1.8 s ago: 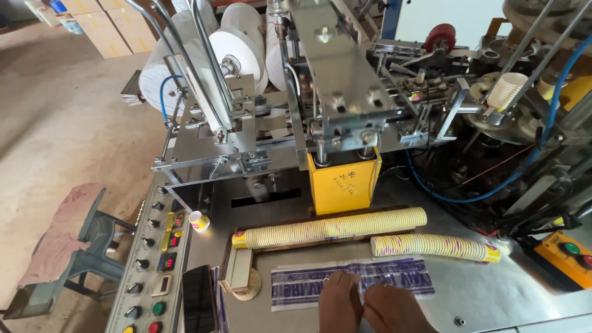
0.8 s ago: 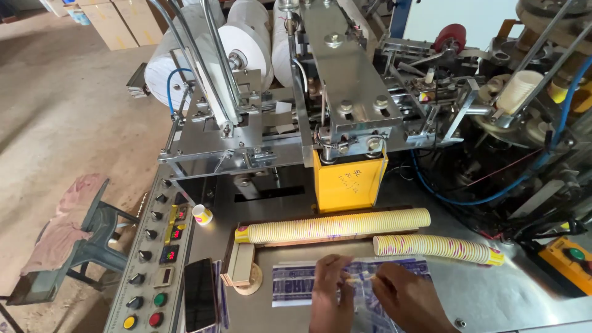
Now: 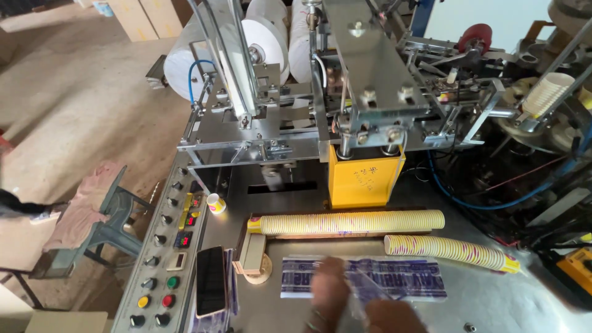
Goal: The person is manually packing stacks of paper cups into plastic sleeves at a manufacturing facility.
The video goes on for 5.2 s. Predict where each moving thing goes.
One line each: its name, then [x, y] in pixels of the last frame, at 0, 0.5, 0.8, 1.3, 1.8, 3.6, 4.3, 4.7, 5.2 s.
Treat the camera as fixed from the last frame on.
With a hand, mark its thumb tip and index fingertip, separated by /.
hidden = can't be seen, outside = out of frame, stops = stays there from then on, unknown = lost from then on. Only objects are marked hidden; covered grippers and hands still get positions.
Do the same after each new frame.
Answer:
stack of yellow paper cups: [303, 224] [303, 224] [303, 224] [303, 224] [306, 223] [328, 285] [336, 291] stops
stack of yellow paper cups: [401, 220] [401, 220] [401, 220] [401, 220] [419, 215] [414, 221] stops
clear plastic sleeve with purple print: [365, 291] [281, 291] [326, 296] [342, 289] [304, 279] [280, 290] [293, 303] stops
left hand: [333, 280]/[335, 276] [254, 246]/[252, 252] [326, 253]/[327, 255] [350, 259]/[347, 261] [284, 250]/[277, 253] [271, 238]/[281, 220] [276, 242]/[284, 227] [275, 242]/[286, 231] [279, 240]/[288, 224]
right hand: [376, 317]/[380, 318] [378, 246]/[379, 238] [368, 232]/[366, 211] [356, 234]/[356, 215] [370, 232]/[366, 218] outside outside outside outside

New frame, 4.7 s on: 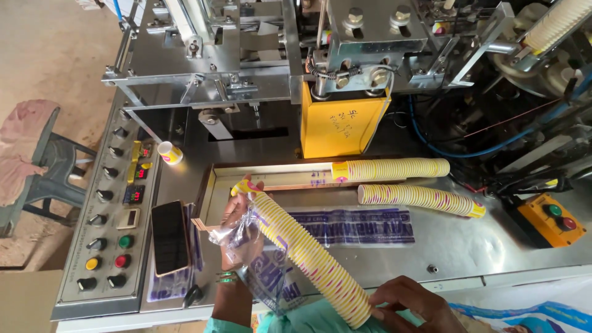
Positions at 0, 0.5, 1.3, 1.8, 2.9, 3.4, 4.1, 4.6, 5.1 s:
clear plastic sleeve with purple print: [259, 264] [260, 262] [264, 259] [267, 258] [263, 261] [267, 260] [272, 257] [273, 261] [278, 263]
left hand: [238, 198]/[250, 185] [242, 196]/[253, 177] [246, 192]/[258, 173] [248, 190]/[262, 183] [250, 191]/[258, 185] [254, 189]/[259, 181] [260, 189]/[271, 189] [265, 190]/[275, 195] [270, 195]/[282, 199]
right hand: [378, 312]/[372, 297] [377, 320]/[372, 301] [367, 317]/[357, 289] [360, 308]/[350, 284] [340, 293]/[332, 258] [336, 282]/[330, 247] [335, 279]/[327, 242] [334, 275]/[329, 240] [332, 271]/[328, 232]

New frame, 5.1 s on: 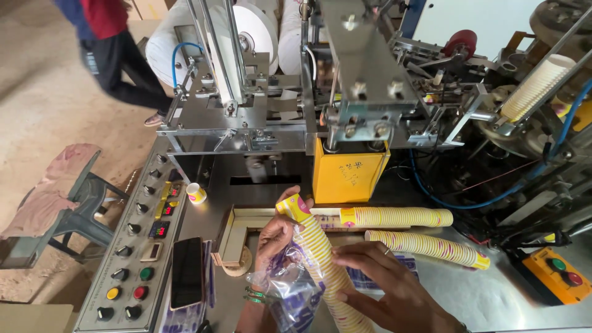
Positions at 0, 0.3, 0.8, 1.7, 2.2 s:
stack of yellow paper cups: [324, 265] [322, 264] [326, 263] [338, 252] [314, 252]
clear plastic sleeve with purple print: [291, 289] [294, 288] [297, 289] [303, 272] [279, 259]
left hand: [287, 225]/[297, 230] [288, 227]/[297, 234] [300, 228]/[304, 237] [302, 229]/[301, 224] [294, 201]/[299, 193]
right hand: [340, 298]/[337, 260] [338, 297]/[334, 259] [338, 291]/[335, 252] [330, 246]/[338, 202] [323, 255]/[303, 214]

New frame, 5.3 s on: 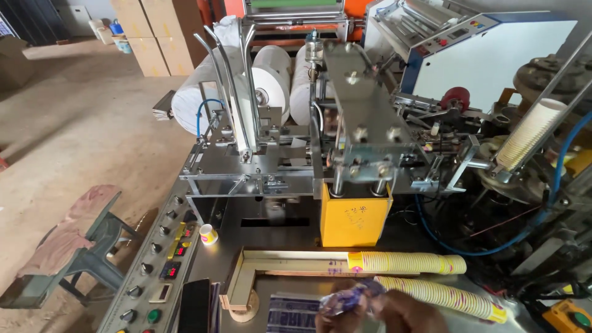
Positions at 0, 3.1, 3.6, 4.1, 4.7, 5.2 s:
left hand: [375, 332]/[366, 318] [321, 332]/outside outside outside/[324, 316] [334, 321]/[325, 319] [273, 328]/[276, 323]
right hand: [382, 305]/[380, 305] [360, 272]/[356, 257] [394, 284]/[393, 272] outside/[372, 332] [360, 325]/[366, 298] [421, 300]/[416, 294]

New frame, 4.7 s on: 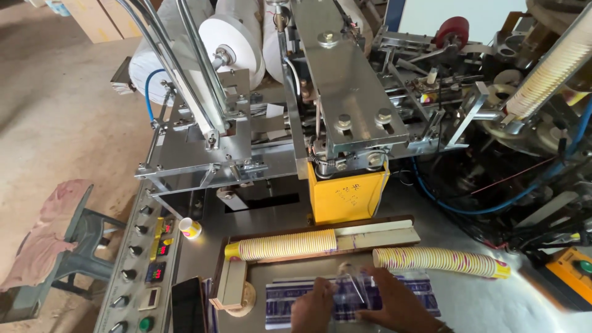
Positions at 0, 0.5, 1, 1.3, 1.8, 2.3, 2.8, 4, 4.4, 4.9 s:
stack of yellow paper cups: [281, 246] [281, 246] [281, 246] [281, 246] [281, 246] [281, 246] [281, 246] [281, 246] [282, 248] [325, 249]
clear plastic sleeve with purple print: [350, 294] [347, 290] [354, 280] [359, 289] [345, 330] [342, 327] [330, 316] [308, 315] [279, 290] [308, 272]
left hand: [334, 298]/[325, 296] [273, 314]/[275, 309] [268, 297]/[272, 313] [276, 309]/[278, 328] [350, 324]/[332, 332] [334, 304]/[335, 307] [334, 302]/[335, 296] [287, 275]/[287, 283] [258, 262]/[250, 270] [310, 258]/[312, 250]
right hand: [362, 307]/[366, 277] [422, 268]/[417, 261] [445, 263]/[442, 263] [445, 264]/[441, 264] [345, 311]/[349, 312] [345, 317]/[352, 319] [334, 309]/[330, 281] [333, 312]/[341, 316] [334, 257]/[339, 248] [333, 246]/[329, 230]

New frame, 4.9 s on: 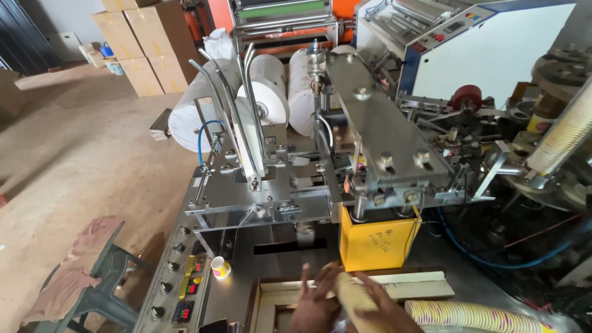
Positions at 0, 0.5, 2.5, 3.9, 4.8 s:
clear plastic sleeve with purple print: [339, 322] [330, 308] outside outside outside
left hand: [339, 308]/[341, 300] [321, 247]/[322, 236] outside/[369, 331] outside outside
right hand: [362, 297]/[357, 282] [376, 330]/[353, 263] outside outside outside

